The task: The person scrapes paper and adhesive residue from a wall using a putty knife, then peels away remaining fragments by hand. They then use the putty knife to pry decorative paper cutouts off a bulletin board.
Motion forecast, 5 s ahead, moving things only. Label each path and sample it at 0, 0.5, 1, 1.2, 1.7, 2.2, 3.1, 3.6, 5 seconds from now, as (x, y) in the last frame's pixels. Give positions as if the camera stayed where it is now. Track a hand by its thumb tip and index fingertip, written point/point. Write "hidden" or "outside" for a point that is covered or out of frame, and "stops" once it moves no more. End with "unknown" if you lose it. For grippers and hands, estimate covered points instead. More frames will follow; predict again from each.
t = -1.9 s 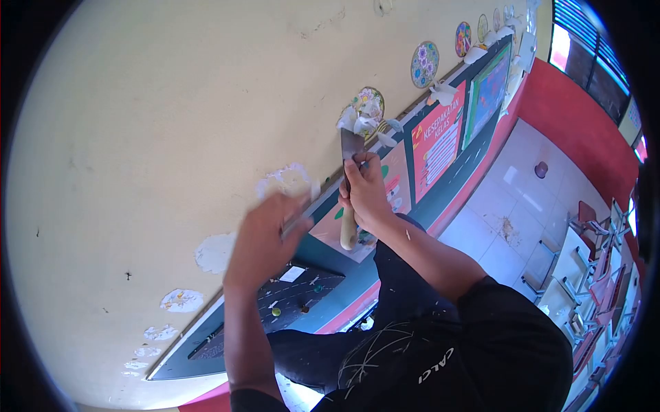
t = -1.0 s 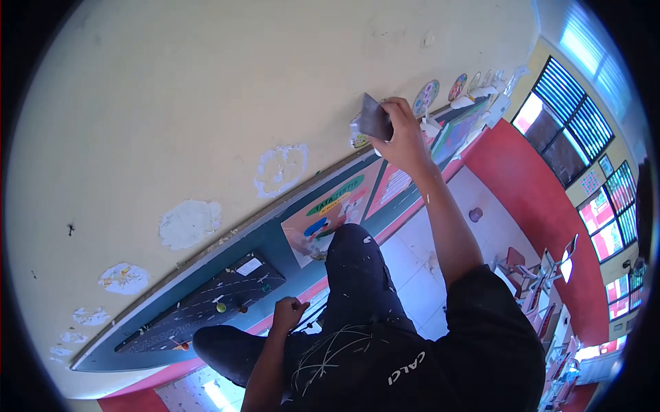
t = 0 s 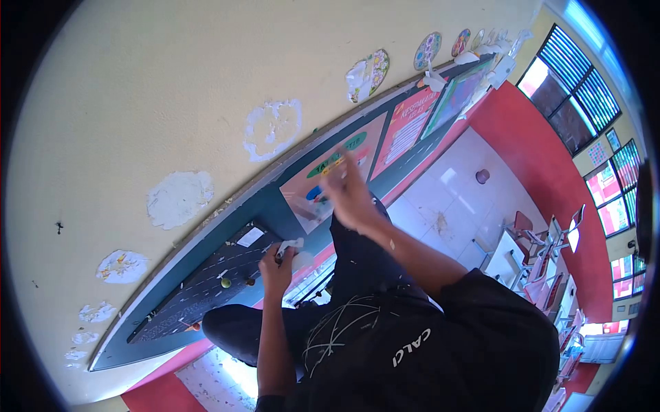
putty knife with wooden handle: (338, 177) (353, 147) (352, 147) (352, 146) (366, 133) (426, 80) (425, 60) (420, 67) (413, 54)
small blue utility knife: (278, 257) (292, 271) (288, 270) (288, 271) (288, 270) (334, 183) hidden hidden hidden
left hand: (292, 250)/(285, 240) (302, 268)/(295, 263) (299, 267)/(293, 262) (300, 267)/(293, 262) (299, 268)/(292, 263) (340, 178)/(343, 163) (367, 75)/(373, 72) (364, 75)/(379, 66) (377, 67)/(386, 62)
right hand: (322, 181)/(336, 156) (337, 130)/(366, 98) (337, 138)/(359, 105) (337, 136)/(358, 101) (354, 119)/(376, 91) (418, 77)/(427, 67) (413, 54)/(416, 45) (411, 60)/(415, 52) (399, 48)/(402, 37)

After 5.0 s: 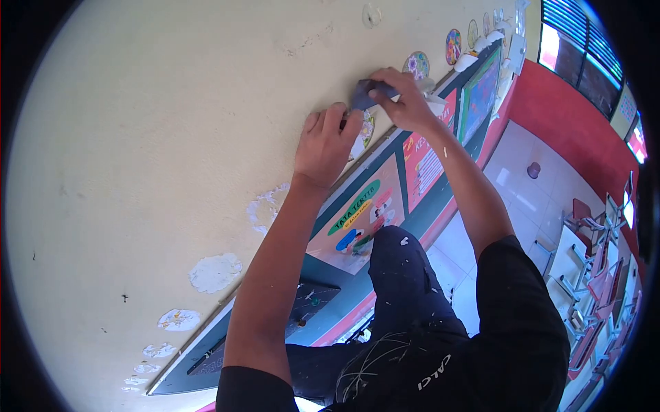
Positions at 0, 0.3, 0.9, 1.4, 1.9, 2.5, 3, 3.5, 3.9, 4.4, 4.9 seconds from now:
putty knife with wooden handle: (387, 95) (415, 102) (402, 108) (402, 122) (402, 123) (424, 130) (389, 109) (352, 235) (329, 300) (337, 297) (329, 304)
small blue utility knife: hidden hidden hidden hidden hidden (343, 246) (314, 322) hidden hidden hidden hidden
left hand: (349, 128)/(354, 121) (351, 140)/(356, 135) (350, 139)/(359, 129) (349, 143)/(361, 130) (356, 144)/(367, 127) (331, 258)/(343, 251) (320, 322)/(324, 320) unknown
right hand: (371, 94)/(370, 81) (403, 98)/(406, 85) (389, 105)/(392, 95) (392, 116)/(395, 106) (394, 118)/(398, 110) (410, 130)/(414, 119) (380, 106)/(385, 96) unknown

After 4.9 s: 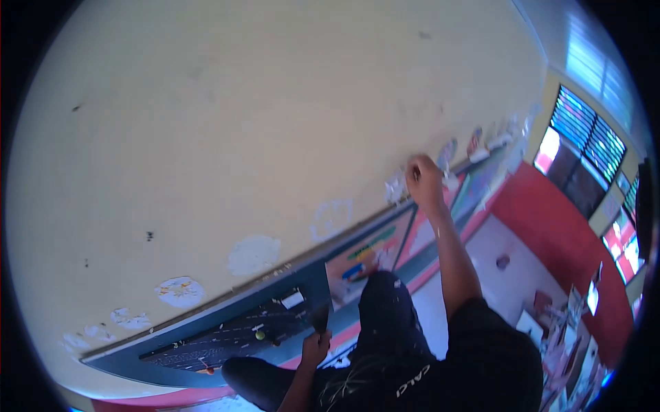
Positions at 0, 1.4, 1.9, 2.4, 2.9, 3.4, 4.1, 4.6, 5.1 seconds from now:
putty knife with wooden handle: (321, 325) (322, 329) (322, 330) (335, 321) (413, 235) (413, 204) (426, 188) stops
small white paper scrap: hidden (408, 187) (407, 192) (373, 272) hidden hidden hidden hidden hidden
left hand: (330, 334)/(328, 338) (332, 333)/(333, 335) (332, 333)/(333, 335) (347, 324)/(350, 326) (406, 261)/(398, 255) (393, 199)/(388, 199) (392, 202)/(390, 200) stops
right hand: (411, 168)/(412, 165) (406, 189)/(411, 184) (408, 188)/(408, 188) (380, 259)/(378, 258) (412, 240)/(410, 230) (415, 197)/(416, 197) (422, 185)/(426, 182) (421, 188)/(426, 188) (422, 189)/(426, 189)

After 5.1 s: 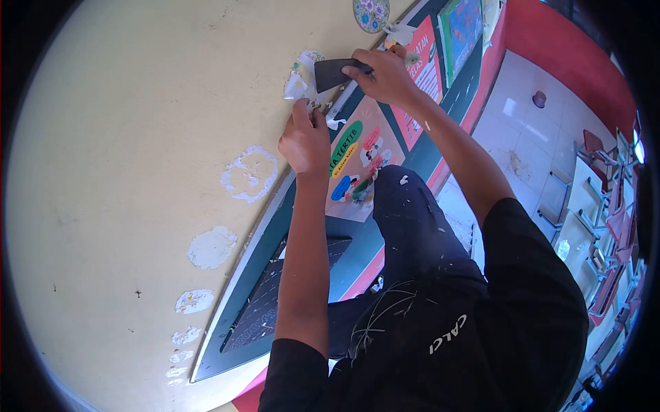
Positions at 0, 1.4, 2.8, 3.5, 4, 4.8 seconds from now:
putty knife with wooden handle: (360, 68) (368, 77) (347, 81) (352, 64) (349, 71) (345, 68)
left hand: (316, 112)/(307, 102) (316, 116)/(309, 108) (348, 273)/(341, 272) (359, 277)/(352, 273) stops
right hand: (346, 70)/(356, 65) (353, 78)/(364, 75) (342, 78)/(356, 82) (332, 71)/(345, 69) stops

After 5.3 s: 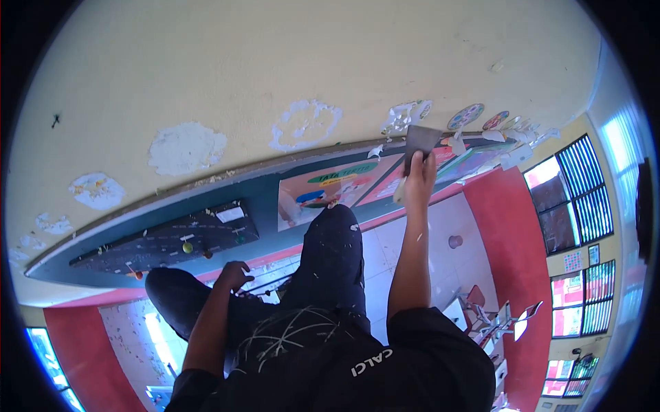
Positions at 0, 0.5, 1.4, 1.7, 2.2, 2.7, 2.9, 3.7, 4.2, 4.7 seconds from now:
putty knife with wooden handle: (416, 158) (403, 152) (391, 158) (386, 156) (381, 155) (380, 157) (372, 158) (468, 113) (450, 102) (468, 89)
left hand: (253, 282)/(246, 273) (255, 280)/(248, 271) (255, 280)/(249, 272) (256, 284)/(249, 276) (254, 285)/(249, 275) (253, 286)/(247, 276) (253, 287)/(247, 276) (256, 279)/(250, 270) (256, 279)/(250, 270) (261, 271)/(256, 261)
right hand: (420, 149)/(417, 149) (411, 136)/(405, 143) (406, 139)/(394, 147) (403, 136)/(389, 145) (399, 136)/(385, 143) (397, 135)/(384, 143) (390, 134)/(377, 143) (444, 108)/(463, 108) (423, 105)/(445, 87) (440, 93)/(465, 79)

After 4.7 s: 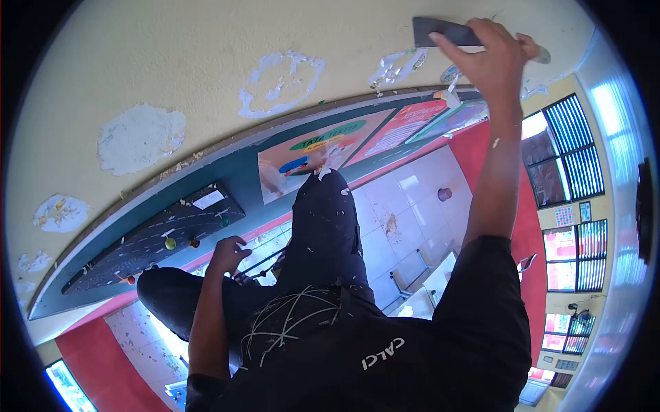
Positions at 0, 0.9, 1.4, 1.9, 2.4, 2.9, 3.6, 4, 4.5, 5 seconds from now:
putty knife with wooden handle: (472, 37) (441, 54) (421, 92) (385, 162) (425, 99) (423, 91) (423, 92) (427, 89) (401, 97) (381, 103)
left hand: (253, 252)/(246, 242) (385, 83)/(389, 81) (376, 114)/(368, 118) (265, 261)/(257, 248) (391, 67)/(408, 60) (384, 69)/(395, 65) (387, 66)/(399, 63) (385, 72)/(396, 61) (383, 84)/(395, 65) (378, 63)/(383, 59)
right hand: (440, 40)/(469, 26) (423, 55)/(445, 46) (404, 93)/(424, 88) (389, 158)/(381, 160) (422, 93)/(424, 95) (409, 84)/(428, 83) (414, 81)/(428, 82) (417, 79)/(429, 79) (400, 86)/(409, 80) (379, 101)/(410, 84)

